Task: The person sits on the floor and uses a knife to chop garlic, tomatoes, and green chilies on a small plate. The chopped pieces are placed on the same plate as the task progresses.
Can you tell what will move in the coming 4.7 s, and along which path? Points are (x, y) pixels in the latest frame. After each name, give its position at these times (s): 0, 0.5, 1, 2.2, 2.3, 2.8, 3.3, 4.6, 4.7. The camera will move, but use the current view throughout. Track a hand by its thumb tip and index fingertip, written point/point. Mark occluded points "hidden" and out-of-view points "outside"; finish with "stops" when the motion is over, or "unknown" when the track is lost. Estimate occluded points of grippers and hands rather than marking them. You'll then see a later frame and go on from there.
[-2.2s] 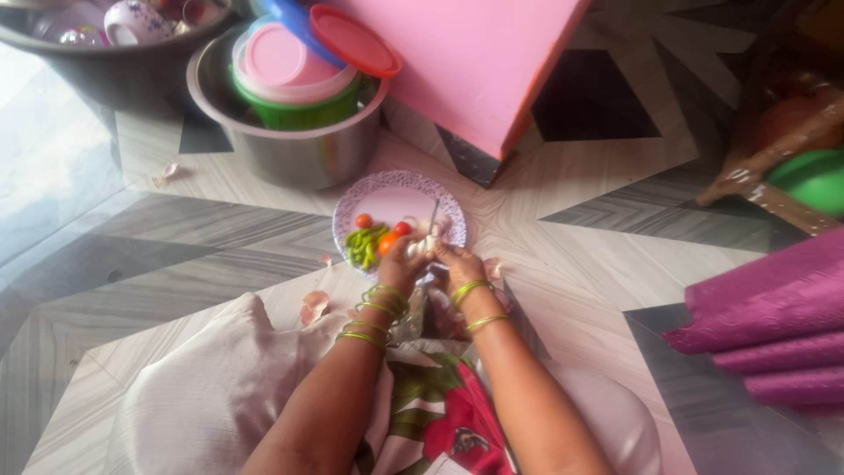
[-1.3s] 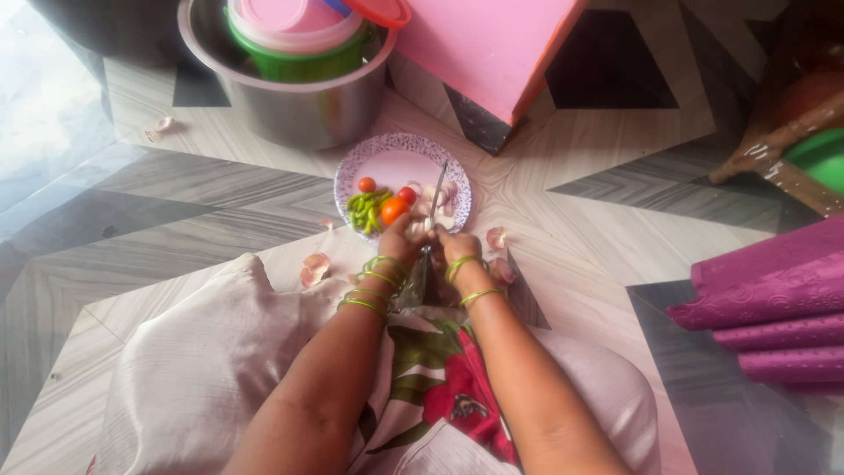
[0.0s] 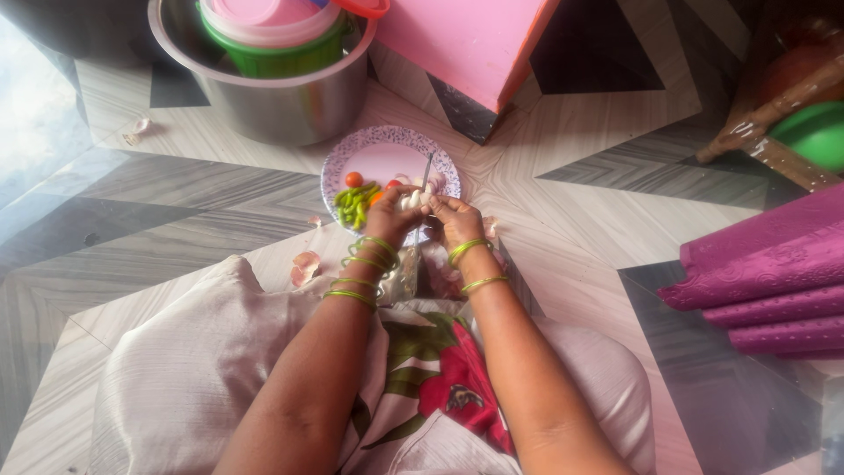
peeled white onion piece: (415, 201) (419, 206) (414, 218) (427, 222) (427, 206) (428, 193) (427, 198) (437, 135) (437, 135)
left hand: (427, 209)/(419, 193) (424, 216)/(412, 199) (422, 226)/(412, 209) (420, 228)/(413, 214) (422, 214)/(416, 202) (427, 210)/(424, 194) (425, 211)/(424, 201) (403, 181)/(415, 164) (404, 156)/(404, 139)
right hand: (434, 197)/(430, 199) (430, 206)/(425, 215) (422, 227)/(426, 236) (431, 218)/(430, 220) (438, 210)/(437, 208) (433, 204)/(430, 205) (435, 208)/(431, 211) (453, 214)/(454, 211) (448, 215)/(452, 218)

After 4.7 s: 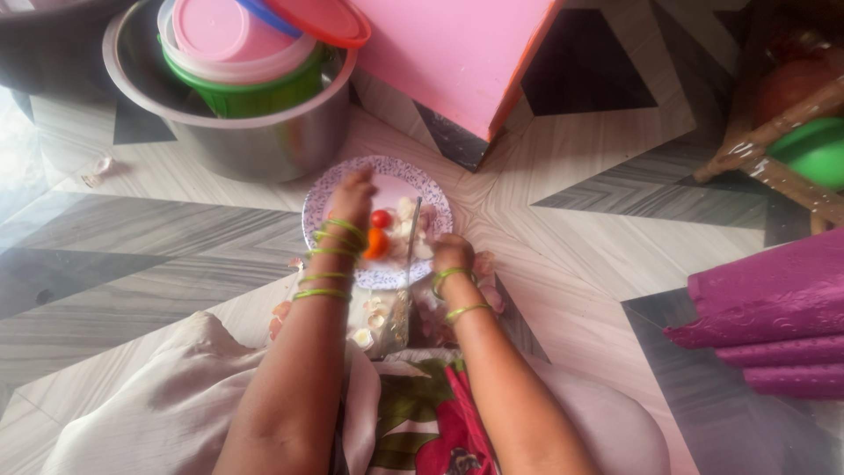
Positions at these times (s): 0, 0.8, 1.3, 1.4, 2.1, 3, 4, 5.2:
large orange-red tomato: (374, 243) (374, 243) (374, 243) (374, 243) (409, 224) (449, 218) (376, 312) (336, 254)
left hand: (377, 185)/(377, 166) (317, 212)/(307, 193) (315, 233)/(295, 212) (308, 241)/(290, 224) (317, 266)/(305, 266) (339, 267)/(314, 267) (398, 257)/(393, 228) (343, 234)/(362, 222)
right hand: (428, 241)/(433, 243) (435, 259)/(448, 249) (431, 227)/(438, 206) (402, 244)/(409, 216) (413, 232)/(417, 197) (459, 194)/(458, 186) (418, 248)/(415, 222) (418, 241)/(419, 241)

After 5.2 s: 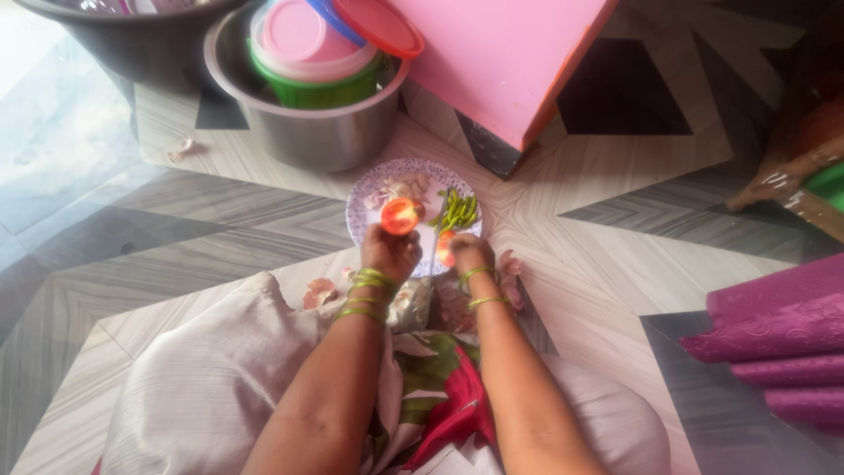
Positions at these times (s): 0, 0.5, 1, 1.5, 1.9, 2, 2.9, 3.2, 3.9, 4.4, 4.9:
large orange-red tomato: (400, 216) (449, 231) (450, 236) (446, 241) (445, 234) (446, 240) (474, 246) (463, 236) (453, 234) (442, 240) (440, 243)
left hand: (386, 222)/(404, 214) (431, 235)/(427, 229) (434, 240)/(433, 235) (437, 247)/(434, 234) (437, 239)/(436, 227) (433, 247)/(432, 236) (438, 253)/(424, 243) (459, 257)/(450, 232) (437, 227)/(440, 223) (426, 233)/(430, 228) (430, 241)/(432, 233)
right hand: (452, 239)/(451, 240) (453, 230)/(448, 224) (455, 234)/(456, 223) (451, 242)/(452, 233) (452, 234)/(450, 225) (445, 239)/(443, 239) (492, 228)/(462, 224) (486, 225)/(458, 226) (456, 233)/(457, 222) (452, 238)/(451, 230) (444, 240)/(444, 239)

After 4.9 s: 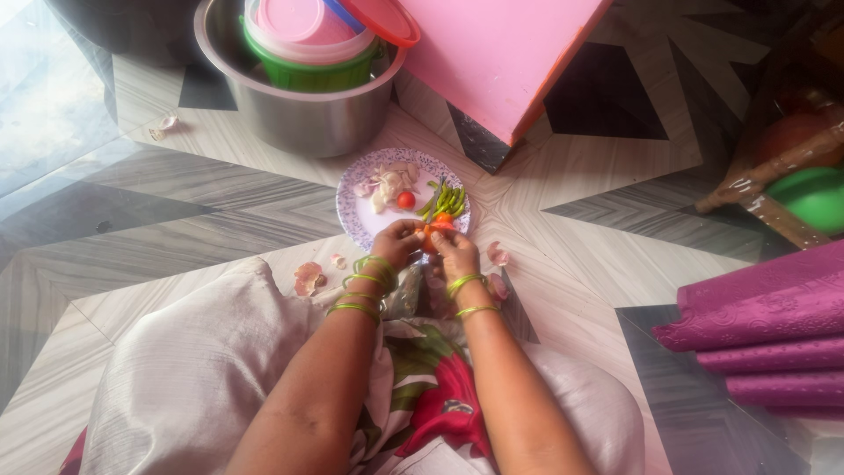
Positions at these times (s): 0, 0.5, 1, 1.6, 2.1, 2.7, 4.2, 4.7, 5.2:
large orange-red tomato: (431, 237) (423, 262) (434, 230) (429, 244) (426, 251) (459, 232) (427, 248) (437, 228) (432, 226)
left hand: (421, 234)/(423, 227) (418, 254)/(417, 249) (417, 227)/(422, 215) (423, 240)/(424, 234) (419, 245)/(418, 242) (416, 240)/(417, 226) (424, 245)/(420, 241) (426, 230)/(424, 216) (425, 228)/(424, 220)
right hand: (435, 235)/(435, 233) (428, 250)/(428, 258) (442, 227)/(440, 215) (435, 238)/(433, 238) (438, 238)/(432, 240) (472, 223)/(452, 216) (433, 248)/(430, 248) (443, 231)/(441, 221) (436, 227)/(435, 220)

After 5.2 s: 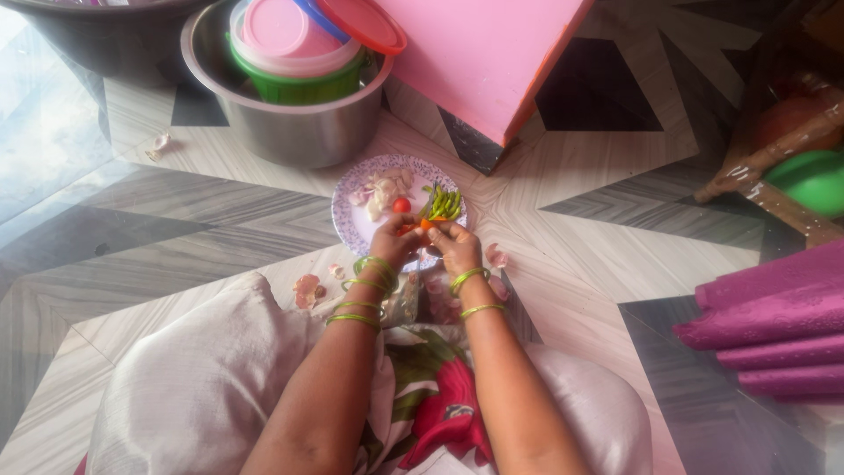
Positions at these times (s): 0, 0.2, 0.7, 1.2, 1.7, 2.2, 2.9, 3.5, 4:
large orange-red tomato: (425, 228) (421, 250) (428, 244) (391, 245) stops
orange-red tomato half: (440, 234) (440, 234) (440, 238) (440, 242) (452, 229) (424, 231) (420, 220) (412, 249) (411, 231)
left hand: (420, 230)/(419, 222) (422, 244)/(418, 242) (431, 254)/(417, 243) (384, 214)/(389, 208) (400, 231)/(404, 204) (423, 235)/(425, 212) (415, 228)/(415, 217) (412, 255)/(411, 258) (411, 241)/(406, 233)
right hand: (431, 228)/(430, 222) (426, 245)/(426, 245) (435, 243)/(428, 236) (437, 256)/(437, 236) (473, 228)/(456, 225) (446, 246)/(444, 215) (433, 226)/(434, 213) (427, 246)/(425, 248) (446, 221)/(446, 221)

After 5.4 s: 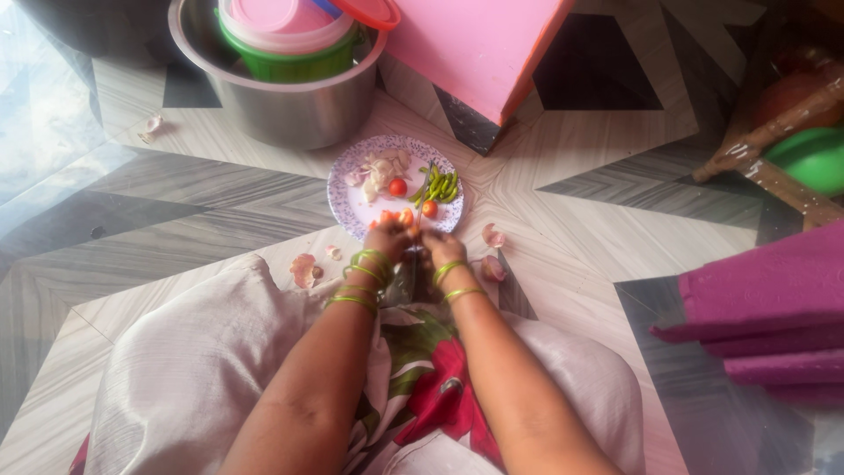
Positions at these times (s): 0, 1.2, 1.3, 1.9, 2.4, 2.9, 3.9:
small orange-red tomato: (430, 208) (430, 208) (430, 208) (432, 215) (437, 214) (423, 217) (416, 231)
left hand: (416, 231)/(413, 230) (413, 229)/(410, 221) (416, 237)/(412, 231) (374, 211)/(376, 200) (399, 201)/(398, 183) (423, 223)/(420, 208) (401, 224)/(407, 216)
right hand: (423, 231)/(422, 228) (422, 226)/(419, 226) (423, 239)/(419, 234) (431, 220)/(433, 214) (449, 211)/(445, 207) (433, 222)/(429, 209) (431, 225)/(424, 229)

